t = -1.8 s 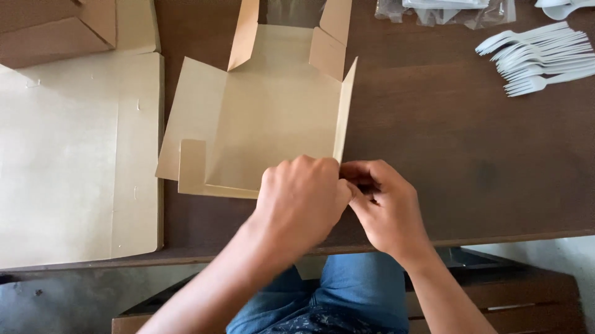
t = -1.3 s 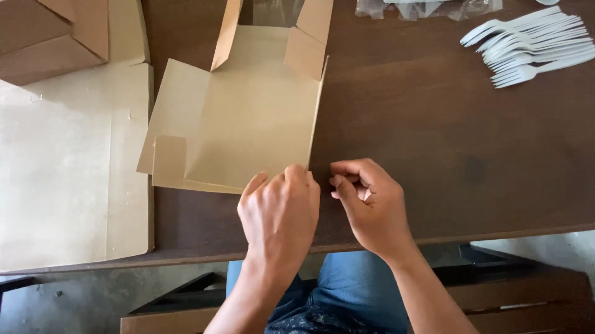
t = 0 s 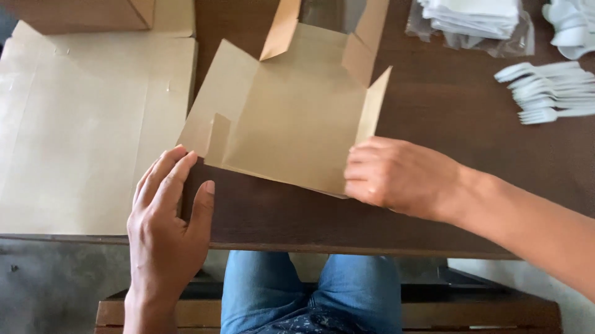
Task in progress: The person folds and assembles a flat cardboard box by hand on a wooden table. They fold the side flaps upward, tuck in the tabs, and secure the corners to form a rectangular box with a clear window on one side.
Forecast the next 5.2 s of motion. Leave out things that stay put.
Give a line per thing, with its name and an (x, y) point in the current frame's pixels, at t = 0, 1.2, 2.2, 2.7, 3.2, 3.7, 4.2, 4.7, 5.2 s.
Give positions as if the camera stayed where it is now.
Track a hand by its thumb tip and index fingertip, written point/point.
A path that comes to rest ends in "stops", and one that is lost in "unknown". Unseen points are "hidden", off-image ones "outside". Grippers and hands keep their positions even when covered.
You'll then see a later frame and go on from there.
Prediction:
brown cardboard box with clear window: (302, 96) (287, 105) (277, 113) (286, 110) (300, 106) (301, 106) (300, 109) (293, 109) (312, 111)
left hand: (204, 186)/(191, 157) (236, 198)/(246, 214) (251, 207)/(248, 229) (248, 211)/(260, 220) (256, 201)/(266, 205) (259, 197)/(269, 204) (262, 194)/(270, 206) (258, 197)/(267, 211) (296, 213)/(296, 226)
right hand: (360, 174)/(376, 195) (318, 200)/(313, 184) (294, 195)/(306, 211) (287, 200)/(285, 180) (269, 186)/(263, 189) (269, 183)/(262, 179) (270, 183)/(265, 182) (253, 192)/(257, 126) (323, 223)/(332, 226)

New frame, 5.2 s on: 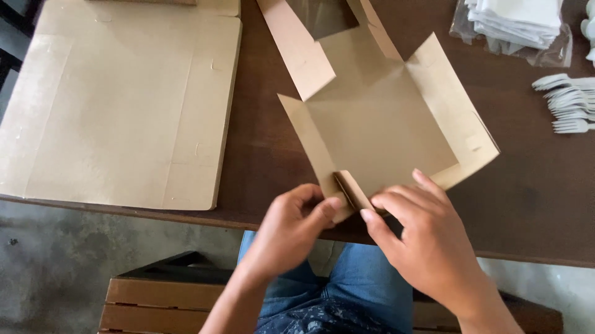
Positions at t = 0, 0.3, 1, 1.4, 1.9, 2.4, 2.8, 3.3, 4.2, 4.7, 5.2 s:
brown cardboard box with clear window: (365, 100) (387, 104) (405, 126) (438, 151) (316, 157) (320, 148) (316, 143) (330, 139) stops
left hand: (339, 200)/(336, 213) (357, 205)/(355, 218) (306, 84)/(321, 67) (311, 100)/(340, 111) (211, 224)/(217, 210) (419, 178)/(415, 161) (425, 178)/(409, 190) (419, 177)/(411, 186) (407, 167)/(400, 183) (405, 167)/(399, 177) (407, 168)/(399, 175)
right hand: (367, 212)/(374, 215) (391, 221)/(393, 225) (442, 255)/(433, 251) (490, 272)/(479, 273) (439, 199)/(428, 190) (435, 182)/(428, 153) (426, 230)/(411, 217) (407, 200)/(404, 215) (404, 192)/(402, 200) (408, 185)/(396, 184) (410, 183)/(397, 181)

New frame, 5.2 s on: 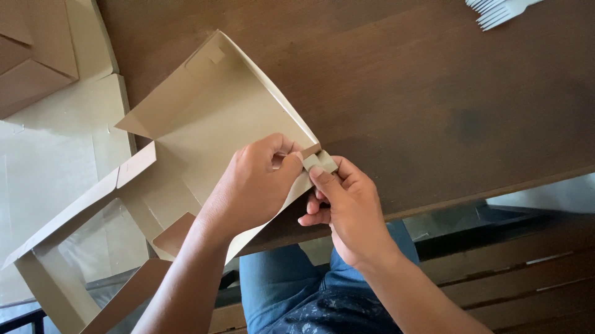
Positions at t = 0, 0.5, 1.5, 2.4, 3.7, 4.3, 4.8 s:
brown cardboard box with clear window: (197, 162) (197, 162) (196, 161) (197, 161) (196, 169) (192, 174) (190, 183)
left hand: (291, 159)/(298, 166) (291, 160)/(302, 169) (291, 155)/(302, 167) (291, 154)/(301, 166) (302, 155)/(316, 155) (299, 157)/(309, 164) (302, 163)/(313, 171)
right hand: (314, 169)/(306, 169) (316, 168)/(306, 167) (319, 169)/(309, 167) (317, 167)/(308, 164) (313, 162)/(321, 171) (316, 165)/(325, 184) (315, 163)/(325, 179)

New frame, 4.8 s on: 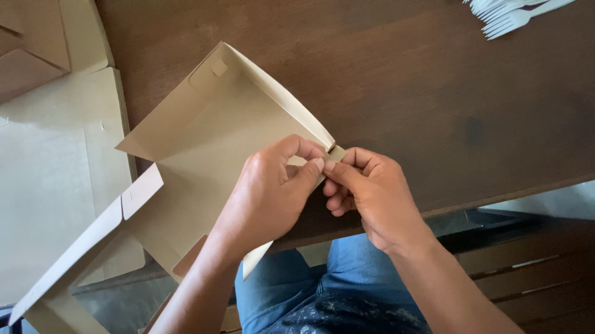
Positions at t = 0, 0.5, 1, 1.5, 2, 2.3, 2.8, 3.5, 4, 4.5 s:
brown cardboard box with clear window: (197, 181) (203, 192) (201, 192) (208, 198) (204, 200) (203, 197) (205, 198) (209, 206) (222, 222) (243, 186)
left hand: (314, 163)/(324, 172) (319, 155)/(323, 158) (324, 154)/(322, 178) (326, 154)/(317, 181) (328, 162)/(320, 186) (326, 162)/(324, 187) (325, 165)/(328, 187) (308, 163)/(325, 172) (335, 193)/(325, 200) (338, 210)/(350, 210)
right hand: (324, 164)/(335, 181) (338, 159)/(341, 181) (336, 160)/(339, 182) (339, 159)/(338, 180) (365, 154)/(343, 156) (352, 158)/(351, 169) (377, 154)/(374, 178) (358, 160)/(333, 165) (352, 177)/(349, 173) (393, 186)/(384, 181)

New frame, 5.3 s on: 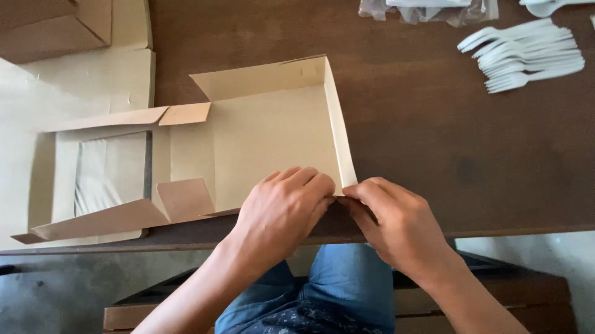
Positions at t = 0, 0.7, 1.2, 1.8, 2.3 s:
brown cardboard box with clear window: (237, 153) (228, 128) (230, 127) (244, 139) (329, 166)
left hand: (325, 197)/(324, 200) (329, 155)/(323, 161) (324, 155)/(327, 164) (171, 201)/(203, 183) (245, 202)/(237, 195)
right hand: (346, 200)/(344, 196) (350, 158)/(340, 148) (347, 161)/(340, 156) (356, 176)/(350, 170) (450, 227)/(454, 228)

